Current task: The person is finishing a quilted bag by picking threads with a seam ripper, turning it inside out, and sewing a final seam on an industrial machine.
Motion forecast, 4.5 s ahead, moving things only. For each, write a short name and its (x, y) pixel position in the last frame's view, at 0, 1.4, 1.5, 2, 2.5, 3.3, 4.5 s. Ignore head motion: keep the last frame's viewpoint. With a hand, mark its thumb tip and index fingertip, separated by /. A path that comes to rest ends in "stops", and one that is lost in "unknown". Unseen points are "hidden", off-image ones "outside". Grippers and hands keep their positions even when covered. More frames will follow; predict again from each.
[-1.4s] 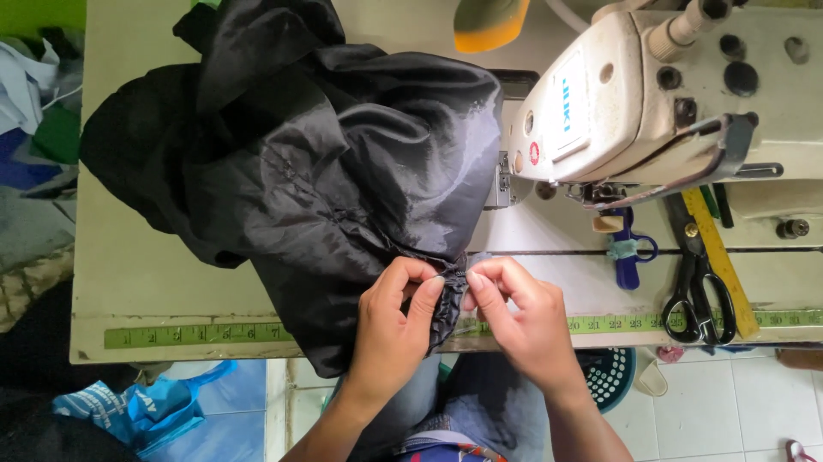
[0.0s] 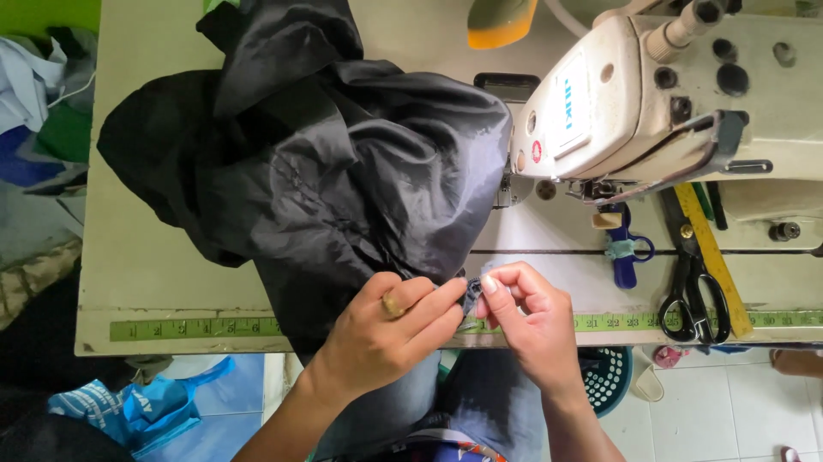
razor blade: (478, 282) (453, 294) (453, 294) (446, 305) (459, 305) (439, 295) (420, 307)
left hand: (450, 308)/(451, 309) (432, 306)/(437, 306) (428, 312)/(433, 312) (427, 316)/(431, 315) (422, 323)/(424, 329) (402, 311)/(409, 319) (375, 317)/(391, 318)
right hand: (487, 281)/(484, 297) (459, 300)/(462, 309) (460, 301)/(463, 310) (451, 314)/(461, 323) (467, 311)/(474, 322) (447, 299)/(449, 309) (426, 309)/(422, 298)

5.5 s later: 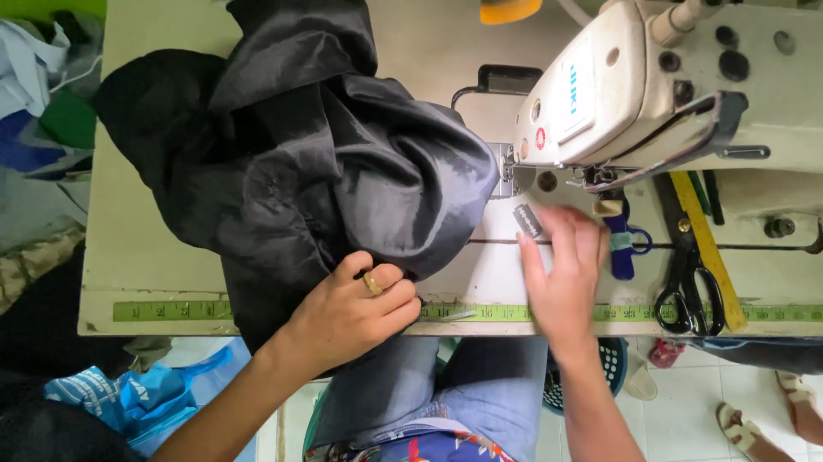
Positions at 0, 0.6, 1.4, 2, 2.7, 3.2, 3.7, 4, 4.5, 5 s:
black quilted-lined fabric bag: (306, 167) (262, 139) (295, 324) (247, 310) outside (271, 219) (172, 232) (299, 213) (312, 195) (316, 190)
left hand: (418, 297)/(403, 311) (337, 233)/(354, 251) (329, 310)/(322, 281) (148, 221)/(117, 223) outside (15, 426)/(4, 377) unknown
right hand: (520, 239)/(531, 220) (334, 309)/(333, 312) (476, 331)/(461, 304) (401, 403)/(421, 400) outside/(383, 460) unknown

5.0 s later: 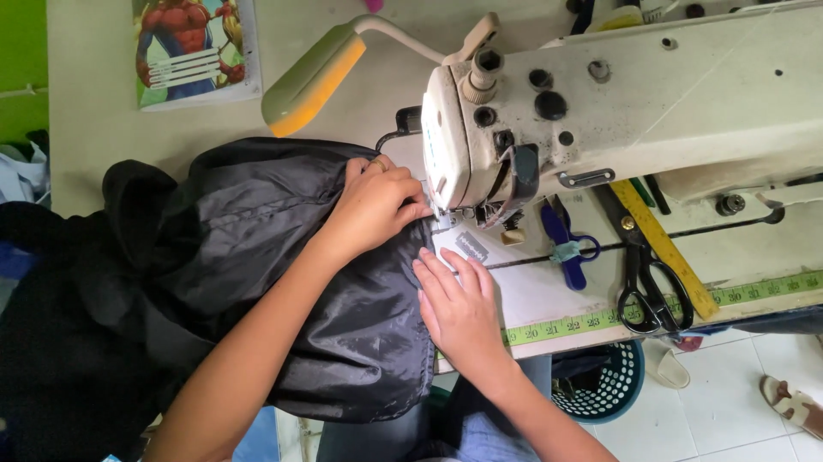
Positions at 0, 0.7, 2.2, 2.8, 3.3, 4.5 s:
black quilted-lined fabric bag: (238, 276) (243, 275) (234, 264) (206, 281) (222, 271) (239, 262)
left hand: (423, 212)/(412, 211) (422, 212)/(418, 206) (412, 223)/(407, 216) (410, 219)/(410, 215) (411, 209)/(414, 193) (416, 170)/(428, 163)
right hand: (421, 291)/(414, 264) (421, 290)/(416, 260) (405, 271)/(418, 237) (395, 271)/(408, 238) (403, 270)/(409, 238) (428, 263)/(438, 228)

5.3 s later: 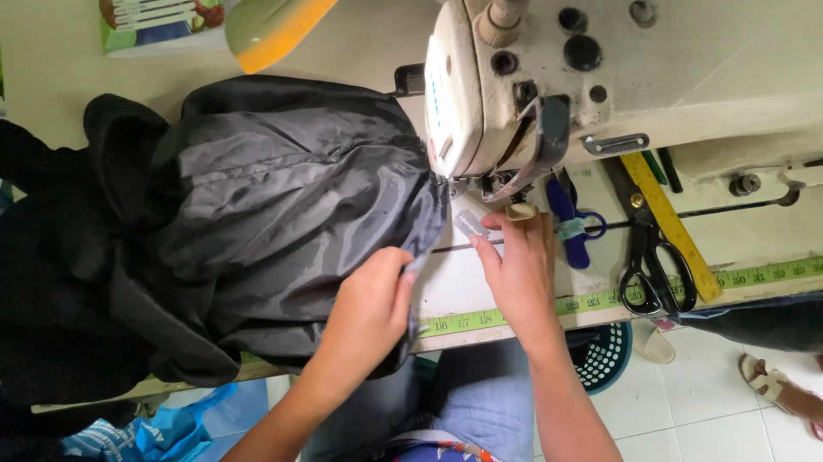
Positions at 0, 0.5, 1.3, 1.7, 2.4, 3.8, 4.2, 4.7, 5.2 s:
black quilted-lined fabric bag: (231, 231) (217, 199) (200, 227) (200, 242) (187, 252) (181, 253) (176, 256) stops
razor blade: (472, 227) (470, 223) (495, 240) (498, 249) (431, 267) (384, 293) (381, 294) (378, 296) (372, 302)
left hand: (409, 273)/(412, 263) (373, 226)/(367, 215) (418, 303)/(410, 299) (414, 260)/(408, 262) (389, 278)/(387, 280) (363, 295)/(364, 296) (361, 310)/(364, 309) (359, 317)/(363, 319) (340, 328)/(341, 333)
right hand: (472, 236)/(488, 223) (474, 232)/(478, 226) (490, 243)/(490, 244) (494, 254)/(491, 251) (432, 269)/(424, 273) (389, 298)/(399, 304) (383, 297)/(393, 304) (383, 300)/(392, 307) (378, 308)/(388, 315)

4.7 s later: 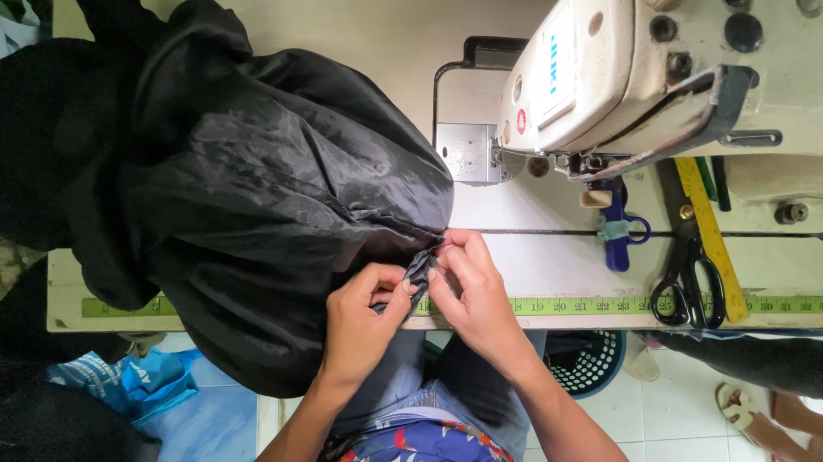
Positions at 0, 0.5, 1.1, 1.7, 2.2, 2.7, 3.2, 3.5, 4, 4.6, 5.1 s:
black quilted-lined fabric bag: (238, 193) (231, 194) (229, 195) (222, 193) (225, 191) (221, 193) (223, 193) (222, 194) (214, 198) stops
razor blade: (431, 266) (424, 270) (423, 271) (419, 243) (415, 273) (409, 282) (409, 282) (406, 288) (417, 270) (404, 293) (392, 301)
left hand: (406, 284)/(409, 286) (384, 292)/(384, 297) (374, 285)/(374, 289) (418, 274)/(394, 275) (391, 278)/(388, 285) (386, 287)/(385, 294) (384, 291)/(381, 300) (376, 294)/(372, 304) (369, 284)/(369, 291) (371, 301)/(369, 303) (368, 302)/(364, 306)
right hand: (433, 270)/(441, 279) (426, 277)/(435, 286) (429, 275)/(438, 281) (418, 248)/(418, 258) (418, 276)/(426, 285) (413, 287)/(426, 294) (412, 286)/(423, 294) (408, 292)/(421, 299) (419, 273)/(425, 286) (403, 295)/(413, 309) (395, 303)/(407, 311)

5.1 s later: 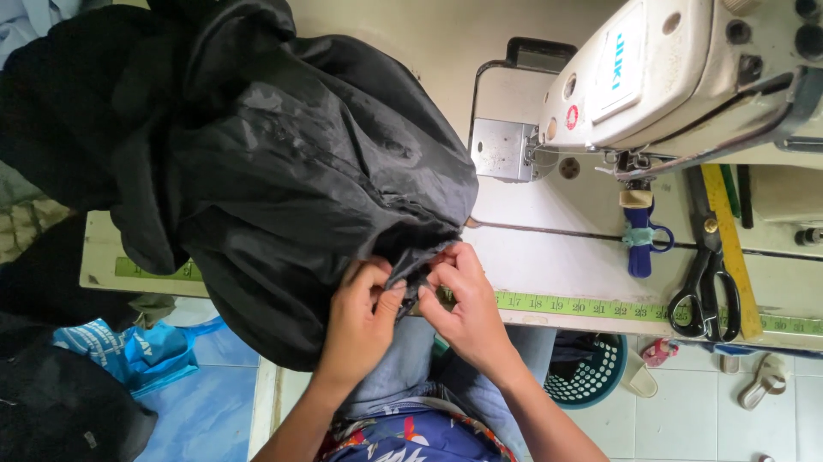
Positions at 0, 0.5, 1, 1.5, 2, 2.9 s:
razor blade: (422, 285) (417, 290) (450, 255) (426, 270) (432, 267) (405, 283)
left hand: (398, 285)/(393, 288) (377, 280)/(380, 285) (402, 232)/(405, 234) (396, 280)/(390, 289) (410, 280)/(392, 281) (367, 290)/(369, 302)
right hand: (425, 288)/(436, 297) (417, 293)/(430, 299) (446, 256)/(442, 263) (425, 270)/(432, 288) (434, 265)/(439, 281) (411, 288)/(419, 298)

